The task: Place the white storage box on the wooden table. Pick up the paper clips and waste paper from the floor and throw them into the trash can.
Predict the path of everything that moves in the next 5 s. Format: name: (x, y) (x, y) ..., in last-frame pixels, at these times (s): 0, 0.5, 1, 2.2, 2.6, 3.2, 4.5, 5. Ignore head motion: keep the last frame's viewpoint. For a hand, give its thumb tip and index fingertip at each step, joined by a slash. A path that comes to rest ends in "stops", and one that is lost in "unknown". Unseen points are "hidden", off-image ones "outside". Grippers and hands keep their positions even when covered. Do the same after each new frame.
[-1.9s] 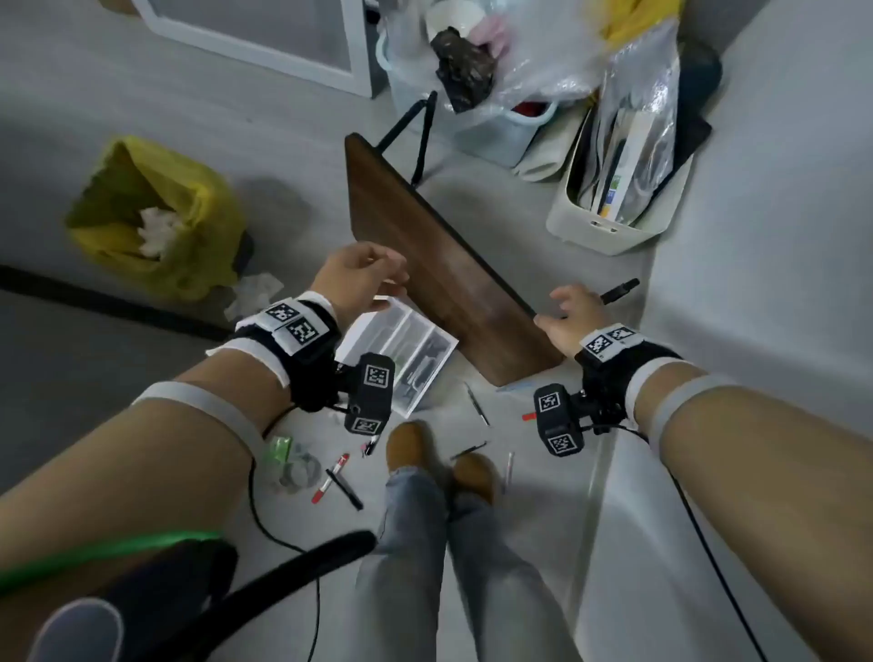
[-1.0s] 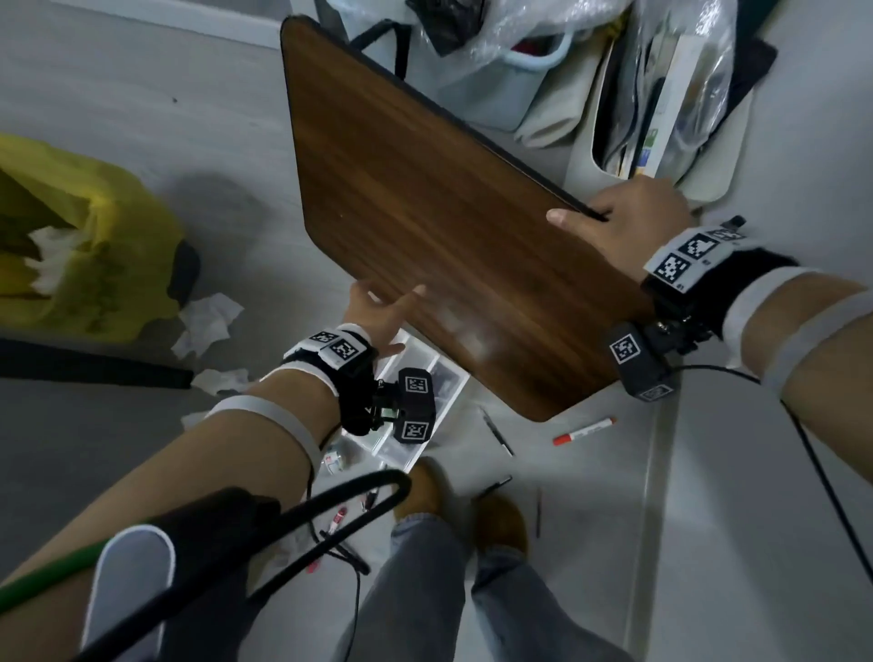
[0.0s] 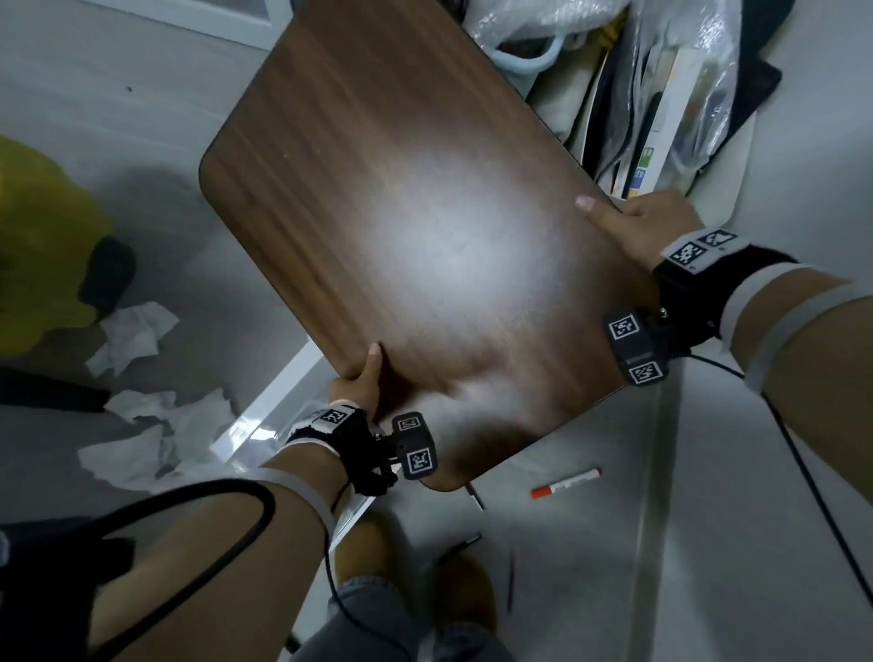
wooden folding table: (423, 232) (445, 232) (391, 206) (433, 185) stops
white drawer storage box: (284, 423) (284, 423) (284, 423) (202, 451) outside hidden (496, 122) (496, 122)
left hand: (377, 340)/(369, 383) (368, 368)/(377, 377) (379, 331)/(376, 337) (208, 431)/(239, 459) (33, 456)/(40, 458) outside (174, 615)/(184, 611) outside

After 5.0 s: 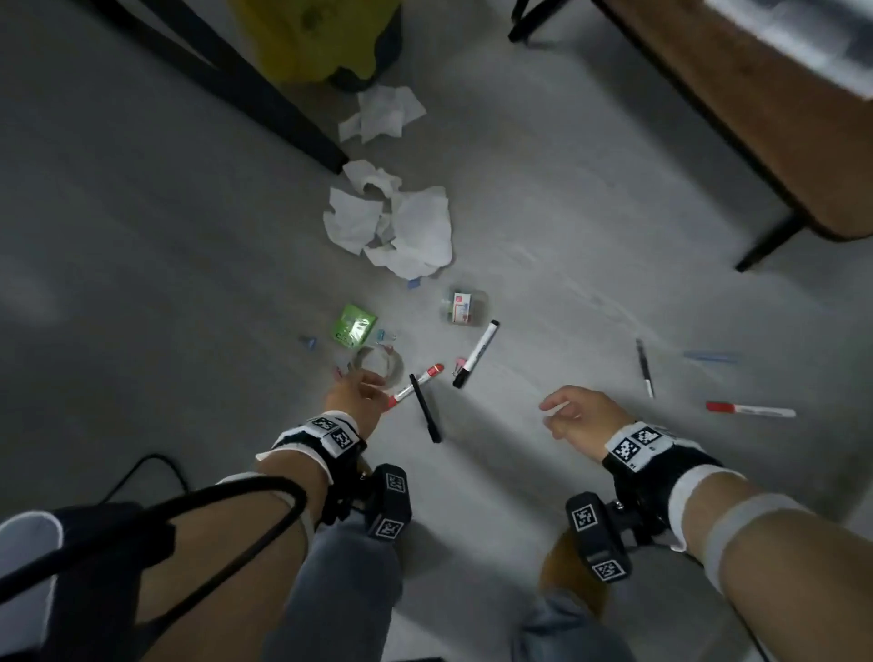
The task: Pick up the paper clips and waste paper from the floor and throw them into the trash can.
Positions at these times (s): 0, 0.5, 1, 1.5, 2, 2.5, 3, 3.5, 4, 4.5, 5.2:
blue binder clip: (308, 341) (313, 355) (318, 369) hidden hidden hidden hidden hidden hidden hidden hidden
pink binder clip: hidden (334, 374) (334, 374) (337, 373) (321, 349) (340, 327) hidden hidden hidden hidden hidden
pink binder clip: (460, 364) (452, 364) (446, 364) (440, 364) (401, 343) (355, 319) hidden hidden hidden hidden hidden
teal binder clip: (382, 336) (382, 336) (382, 336) (382, 336) (382, 336) (382, 336) (382, 336) (383, 325) (383, 313) (344, 323) (362, 303)
pink binder clip: hidden (388, 349) (388, 349) (388, 349) (388, 349) (388, 349) (388, 349) (382, 334) (375, 318) hidden hidden
left hand: (383, 396)/(386, 386) (318, 363)/(316, 336) (334, 374)/(325, 369) (332, 375)/(333, 370) (327, 356)/(318, 347) (343, 331)/(347, 318) (361, 356)/(346, 345) (336, 365)/(329, 361) (351, 303)/(360, 329) (344, 306)/(347, 315) (362, 285)/(366, 293)
right hand: (544, 425)/(540, 417) (449, 371)/(439, 354) (444, 365)/(439, 364) (453, 374)/(443, 359) (440, 356)/(438, 355) (356, 319)/(354, 314) (402, 345)/(394, 331) (389, 349)/(373, 332) (374, 324)/(368, 320) (425, 324)/(413, 288) (375, 286)/(388, 284)

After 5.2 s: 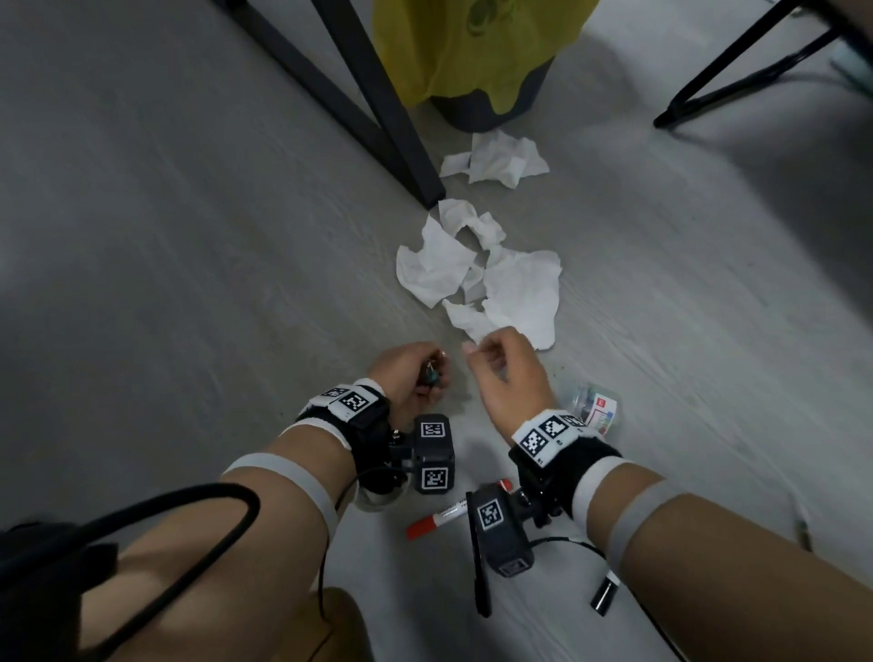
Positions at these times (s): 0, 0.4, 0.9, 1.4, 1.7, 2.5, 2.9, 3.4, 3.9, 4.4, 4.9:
large white tissue: (518, 296) (518, 296) (518, 296) (513, 291) (515, 341) (421, 305) (417, 314) (446, 286) (465, 241) (449, 210) (439, 212)
crumpled white tissue: (499, 158) (499, 158) (499, 158) (499, 158) (499, 158) (499, 158) (499, 158) (499, 158) (499, 158) (508, 153) (453, 198)
teal binder clip: (431, 371) (402, 388) hidden hidden hidden hidden hidden hidden hidden hidden hidden
blue binder clip: (494, 359) (495, 356) (461, 380) hidden hidden hidden hidden hidden hidden hidden hidden
left hand: (437, 347)/(443, 359) (415, 370)/(423, 379) (473, 355)/(473, 368) (420, 333)/(422, 363) (400, 302)/(403, 328) (350, 284)/(382, 325) (373, 326)/(380, 338) (418, 348)/(419, 356) (409, 238)/(417, 242) (398, 185)/(407, 192) (384, 178)/(392, 185)
right hand: (462, 353)/(478, 354) (489, 363)/(501, 358) (460, 390)/(475, 370) (503, 377)/(479, 327) (535, 348)/(534, 339) (448, 311)/(445, 292) (450, 326)/(423, 276) (470, 290)/(474, 271) (493, 240)/(483, 222) (468, 219)/(468, 149) (453, 206)/(461, 184)

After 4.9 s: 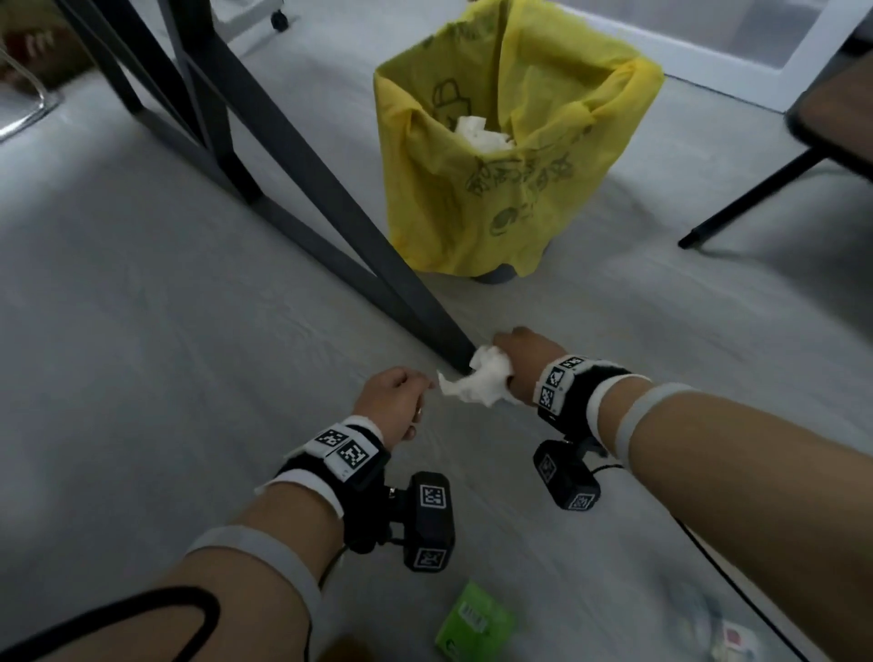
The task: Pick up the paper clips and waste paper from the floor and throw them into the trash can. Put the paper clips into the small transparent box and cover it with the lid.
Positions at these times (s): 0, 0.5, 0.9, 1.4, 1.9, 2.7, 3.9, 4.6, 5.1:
small transparent clip box: (716, 631) (716, 631) (716, 631) (716, 631) (716, 631) (716, 631) outside outside outside
large white tissue: (479, 379) outside (439, 91) (439, 91) hidden hidden hidden hidden hidden
crumpled white tissue: (491, 363) outside (527, 75) (533, 94) hidden hidden hidden hidden hidden
blue binder clip: (556, 468) (556, 468) (556, 468) (571, 488) (588, 509) hidden hidden hidden hidden
left hand: (424, 380)/(435, 389) (444, 202)/(457, 218) (430, 279)/(447, 295) (493, 466)/(498, 471) (537, 528)/(546, 533) (673, 611)/(668, 658) outside outside outside
right hand: (498, 385)/(499, 354) (510, 2)/outside (563, 133)/(564, 58) (590, 491)/(544, 458) (598, 516)/(581, 522) (707, 620)/(718, 568) outside outside outside

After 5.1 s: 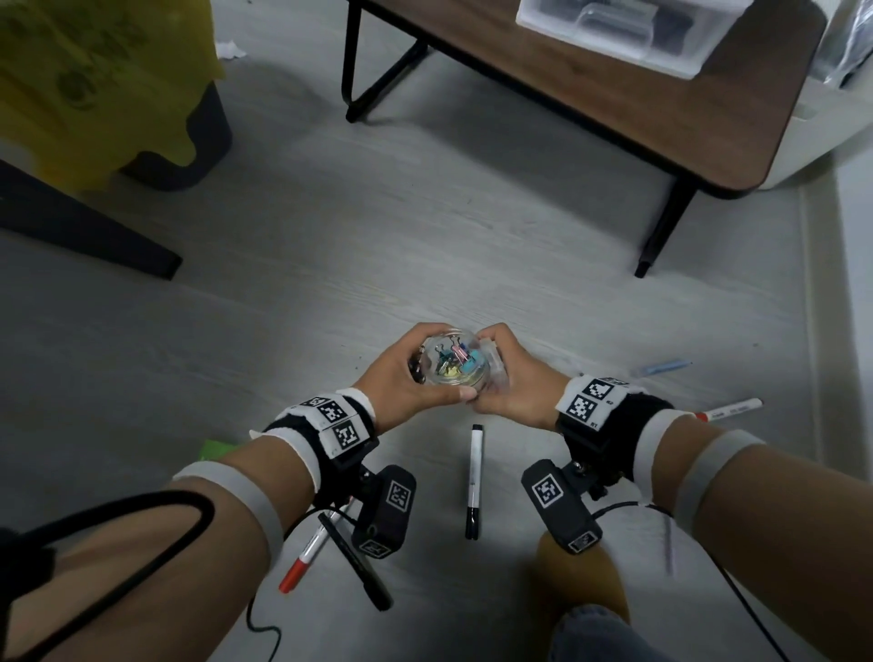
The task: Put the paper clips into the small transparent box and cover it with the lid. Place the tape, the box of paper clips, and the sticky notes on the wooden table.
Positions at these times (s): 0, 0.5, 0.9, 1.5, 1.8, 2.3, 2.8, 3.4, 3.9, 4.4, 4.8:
small transparent clip box: (452, 360) (466, 353) (454, 344) (440, 350) (447, 371) (441, 374) (430, 375) (403, 386) (314, 403) (170, 518) (188, 561)
round transparent lid: (492, 366) (494, 355) (488, 345) (481, 352) (458, 368) (449, 371) (432, 368) (402, 383) (307, 402) (158, 520) (176, 562)
left hand: (470, 397)/(459, 339) (448, 310)/(450, 323) (432, 302)/(464, 308) (430, 317)/(450, 321) (451, 312)/(484, 351) (450, 356)/(454, 349) (432, 354)/(439, 357) (372, 374)/(369, 374) (197, 448)/(181, 452) (167, 505)/(175, 490) (183, 558)/(177, 547)
right hand: (466, 405)/(473, 348) (447, 395)/(468, 343) (438, 381)/(459, 332) (429, 391)/(459, 345) (430, 420)/(451, 336) (435, 410)/(425, 342) (411, 389)/(446, 368) (389, 420)/(410, 368) (297, 442)/(292, 384) (281, 509)/(281, 477) (233, 540)/(234, 513)

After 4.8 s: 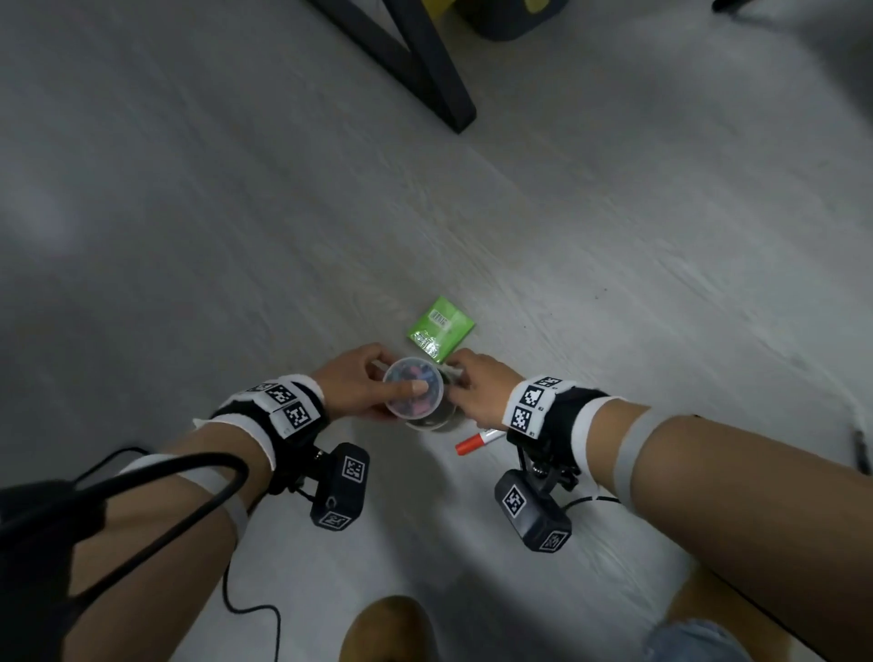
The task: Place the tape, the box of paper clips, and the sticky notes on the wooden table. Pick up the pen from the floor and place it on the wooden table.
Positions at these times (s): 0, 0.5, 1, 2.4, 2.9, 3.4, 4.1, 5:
small transparent clip box: (413, 389) (397, 324) (364, 305) outside outside outside outside hidden
round transparent lid: (413, 386) (396, 319) (356, 297) outside outside outside outside hidden
roll of tape: (432, 407) (408, 364) (386, 346) outside outside outside outside hidden
green sticky note pack: (442, 329) (442, 329) (440, 333) outside outside outside outside hidden
left hand: (429, 387)/(408, 373) (409, 306)/(429, 329) (358, 286)/(394, 302) outside outside outside outside (553, 413)/(537, 377)
right hand: (447, 393)/(447, 370) (436, 339)/(434, 336) (484, 370)/(428, 316) outside outside outside outside (675, 466)/(691, 469)

